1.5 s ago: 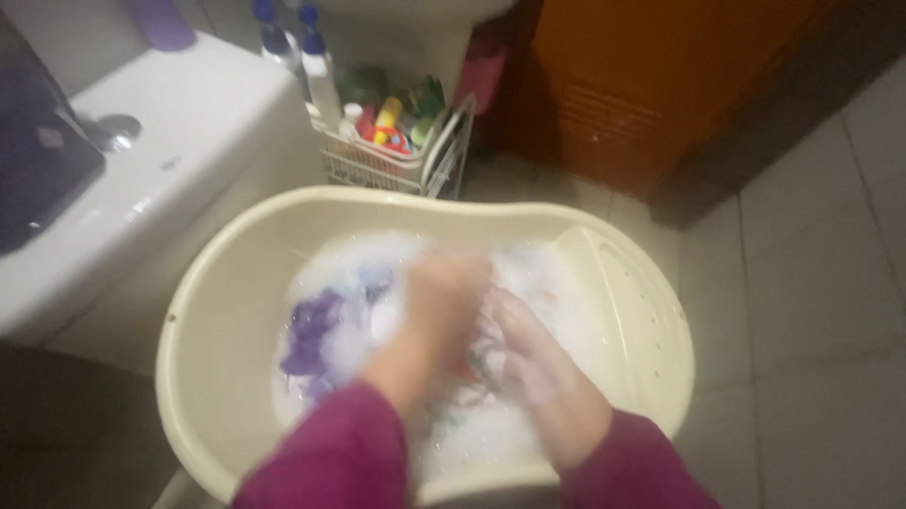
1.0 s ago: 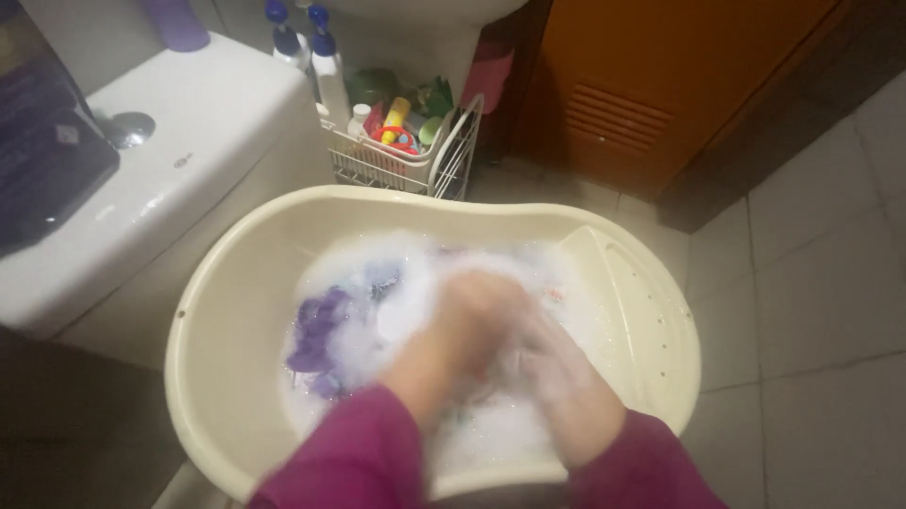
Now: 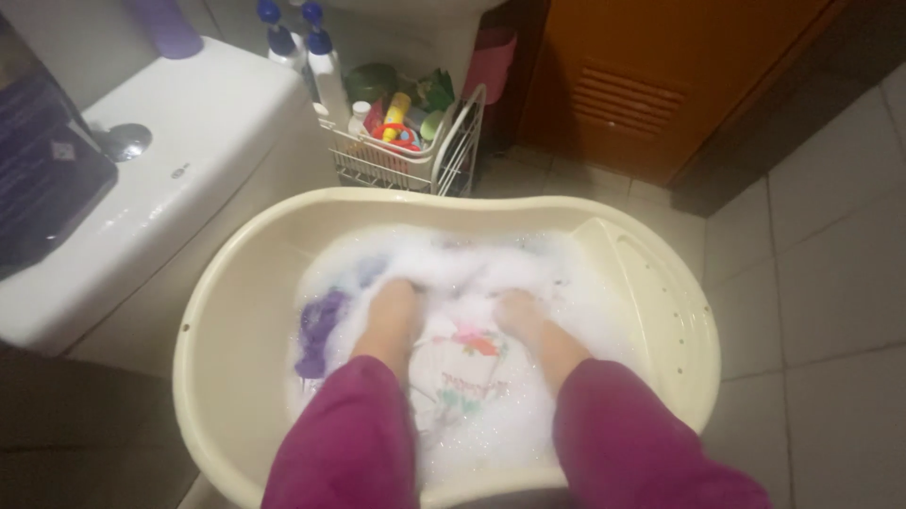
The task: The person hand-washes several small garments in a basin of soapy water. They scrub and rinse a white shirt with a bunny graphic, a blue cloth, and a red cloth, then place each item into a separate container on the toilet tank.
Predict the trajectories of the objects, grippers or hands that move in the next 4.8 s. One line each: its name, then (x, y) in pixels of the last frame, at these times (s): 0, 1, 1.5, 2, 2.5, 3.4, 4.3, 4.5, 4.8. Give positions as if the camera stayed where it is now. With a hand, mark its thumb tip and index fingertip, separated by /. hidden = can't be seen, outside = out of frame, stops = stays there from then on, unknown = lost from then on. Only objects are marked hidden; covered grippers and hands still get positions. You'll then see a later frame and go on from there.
white shirt with bunny graphic: (460, 353) (481, 324) (499, 317) (480, 324) (478, 308) (511, 312) (479, 288) (466, 275) (487, 299)
left hand: (422, 291)/(418, 286) (494, 248)/(483, 241) (494, 247)/(484, 243) (476, 233)/(471, 242) (466, 264)/(457, 274) (490, 243)/(483, 250) (443, 226)/(459, 226) (415, 190)/(430, 189) (465, 219)/(461, 222)
right hand: (497, 304)/(489, 294) (504, 329)/(482, 290) (494, 280)/(457, 262) (471, 270)/(448, 271) (522, 228)/(487, 226) (532, 339)/(504, 275) (509, 304)/(472, 267) (509, 242)/(471, 236) (493, 309)/(468, 255)

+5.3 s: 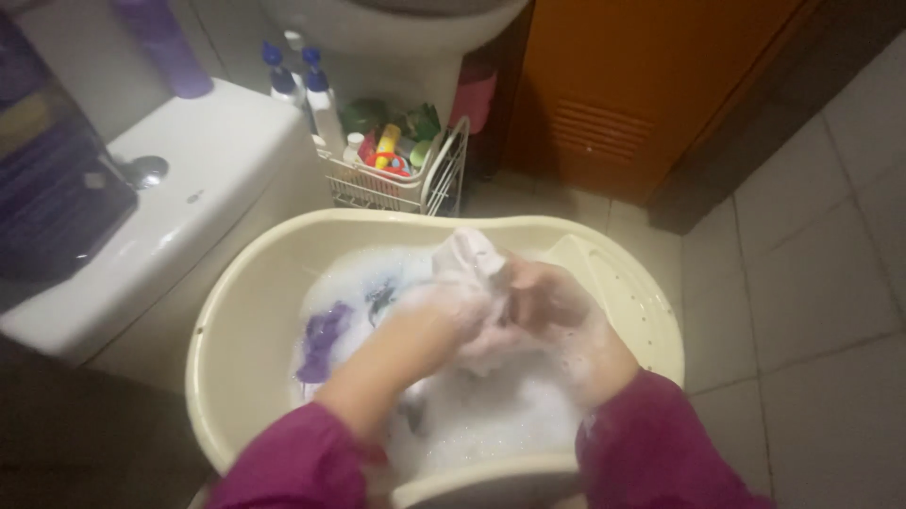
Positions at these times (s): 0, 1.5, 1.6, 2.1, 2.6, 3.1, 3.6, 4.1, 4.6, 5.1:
white shirt with bunny graphic: (471, 290) (495, 191) (505, 231) (432, 236) (497, 278) (479, 327) (496, 290) (459, 295) (483, 280) (423, 263)
left hand: (497, 334)/(476, 321) outside outside (390, 53)/(389, 46) (348, 241)/(362, 226) (485, 332)/(504, 294) (476, 330)/(484, 278) (415, 252)/(446, 247) (505, 290)/(488, 253) (448, 265)/(441, 254)
right hand: (537, 321)/(519, 285) (601, 53)/outside (564, 183)/(568, 59) (429, 279)/(430, 267) (551, 254)/(498, 229) (446, 317)/(450, 275) (469, 251)/(487, 259) (479, 367)/(471, 291) (476, 367)/(467, 303) (450, 296)/(451, 290)

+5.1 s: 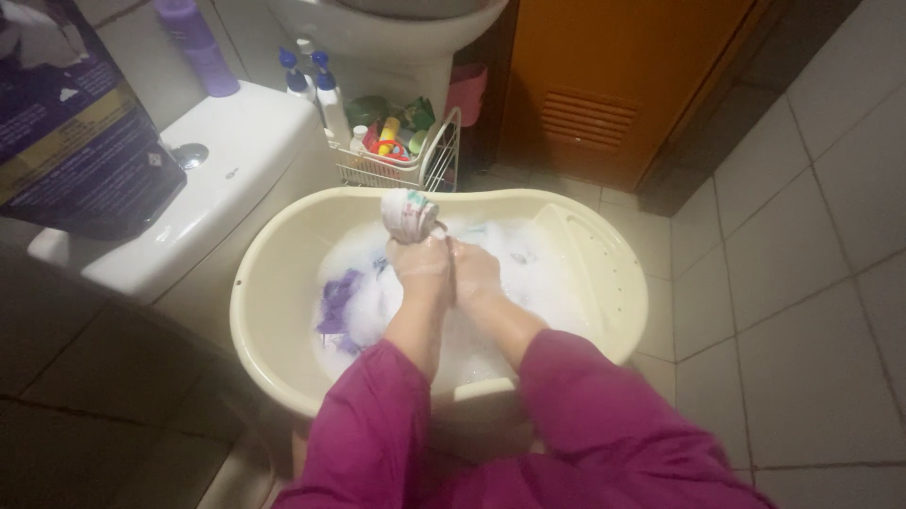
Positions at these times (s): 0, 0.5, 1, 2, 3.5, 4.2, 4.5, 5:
white shirt with bunny graphic: (413, 226) (397, 222) (450, 212) outside outside hidden hidden hidden
dark blue cloth: hidden hidden hidden (442, 244) (444, 241) (451, 291) (455, 301) (458, 275)
left hand: (434, 225)/(428, 216) (426, 224)/(415, 212) (444, 262)/(433, 209) (426, 144)/(431, 141) (399, 209)/(394, 185) (477, 261)/(475, 258) (470, 258)/(466, 258) (446, 227)/(443, 236)
right hand: (438, 255)/(439, 251) (440, 254)/(435, 246) (428, 286)/(433, 232) (448, 278)/(445, 247) (499, 180)/(498, 179) (462, 284)/(445, 238) (458, 289)/(443, 249) (464, 283)/(457, 239)

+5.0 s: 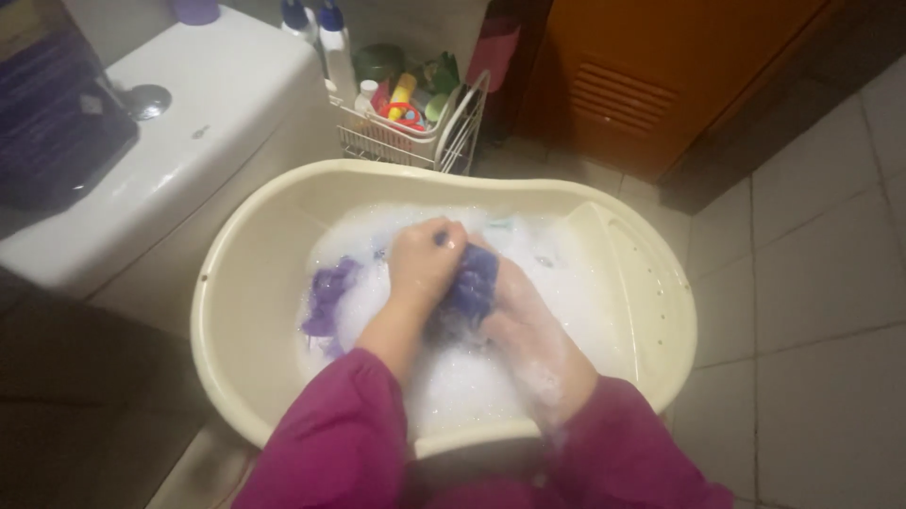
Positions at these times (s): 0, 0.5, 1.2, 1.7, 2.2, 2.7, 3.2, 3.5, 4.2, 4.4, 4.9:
dark blue cloth: (469, 288) (478, 283) (514, 262) (473, 305) (493, 286) (503, 256) (478, 306) (474, 306) (517, 237) (517, 233) (497, 270)
left hand: (455, 225)/(450, 234) (486, 243)/(482, 216) (482, 240)/(483, 240) (496, 240)/(493, 247) (490, 224)/(488, 227) (460, 259)/(458, 230) (504, 263)/(502, 249) (500, 250)/(500, 242) (471, 235)/(493, 245) (460, 258)/(463, 252) (497, 225)/(489, 212)
right hand: (486, 315)/(476, 253) (475, 265)/(473, 225) (537, 211)/(511, 211) (496, 311)/(484, 253) (506, 239)/(477, 227) (540, 202)/(515, 208) (496, 295)/(478, 246) (487, 300)/(469, 241) (562, 192)/(520, 182) (580, 184)/(535, 172) (505, 242)/(491, 216)

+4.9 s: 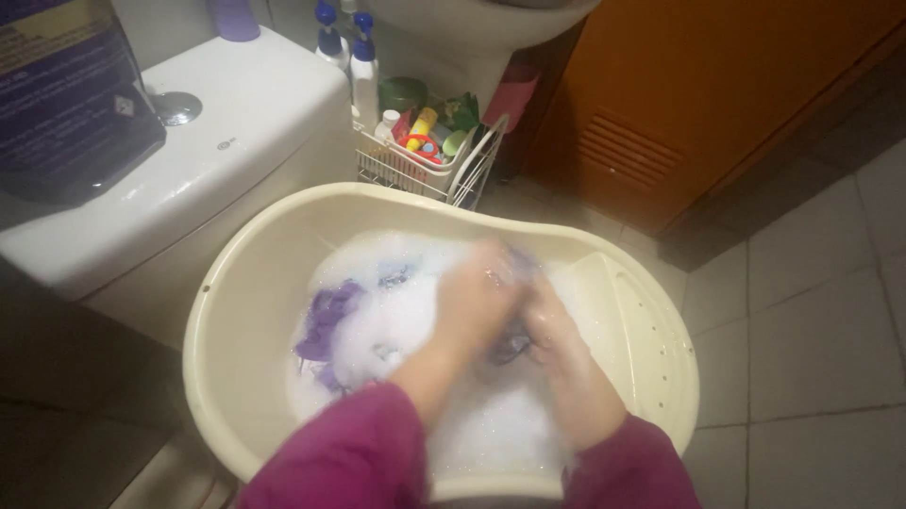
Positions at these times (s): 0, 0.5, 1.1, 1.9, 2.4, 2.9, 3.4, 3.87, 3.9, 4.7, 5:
dark blue cloth: (512, 318) (500, 348) (487, 311) (515, 310) (476, 266) (489, 320) (493, 318) (488, 309) (486, 306) (464, 262) (498, 286)
left hand: (520, 275)/(512, 261) (523, 298)/(518, 299) (481, 245)/(473, 231) (533, 278)/(528, 243) (427, 207)/(445, 210) (535, 321)/(536, 319) (515, 299)/(514, 289) (488, 234)/(479, 238) (474, 222)/(471, 232) (437, 211)/(449, 200) (509, 257)/(488, 236)
right hand: (523, 291)/(510, 265) (508, 279)/(485, 283) (486, 311)/(476, 265) (565, 251)/(547, 250) (537, 264)/(510, 260) (514, 281)/(491, 278) (510, 284)/(488, 281) (517, 265)/(480, 271) (507, 273)/(477, 273) (517, 275)/(509, 282) (539, 260)/(514, 263)

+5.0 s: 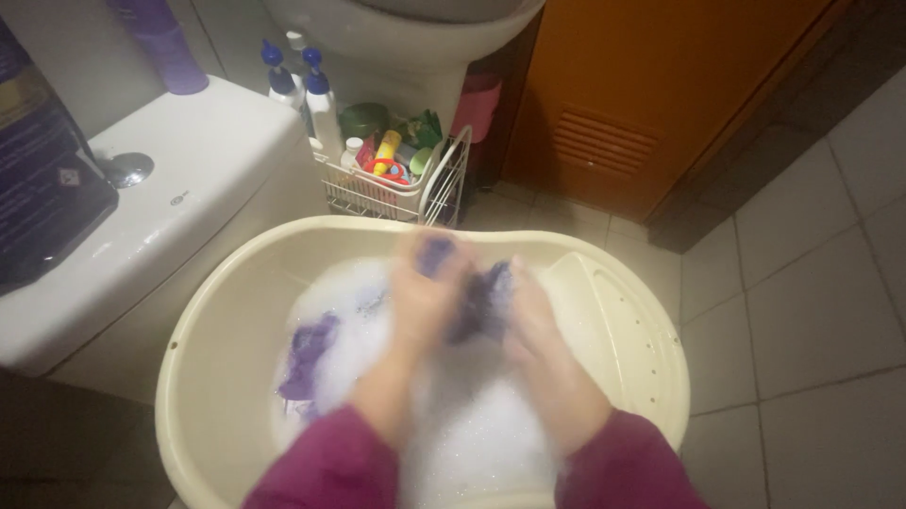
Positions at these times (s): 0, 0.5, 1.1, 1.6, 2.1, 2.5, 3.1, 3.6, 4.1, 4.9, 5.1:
dark blue cloth: (471, 294) (478, 361) (479, 318) (453, 344) (475, 327) (451, 327) (421, 296) (426, 340) (423, 346) (426, 337) (443, 296)
left hand: (474, 266)/(452, 246) (499, 318)/(492, 301) (510, 341)/(509, 325) (474, 326)/(470, 322) (481, 319)/(482, 309) (442, 266)/(445, 260) (380, 227)/(393, 235) (473, 302)/(467, 301) (413, 253)/(403, 259) (405, 305)/(402, 292) (434, 278)/(446, 255)
right hand: (514, 260)/(489, 266) (475, 285)/(454, 294) (472, 312)/(458, 302) (467, 326)/(462, 285) (459, 300)/(443, 286) (455, 281)/(435, 278) (465, 297)/(447, 286) (462, 320)/(439, 271) (427, 320)/(413, 322) (472, 330)/(466, 281) (447, 345)/(438, 272)

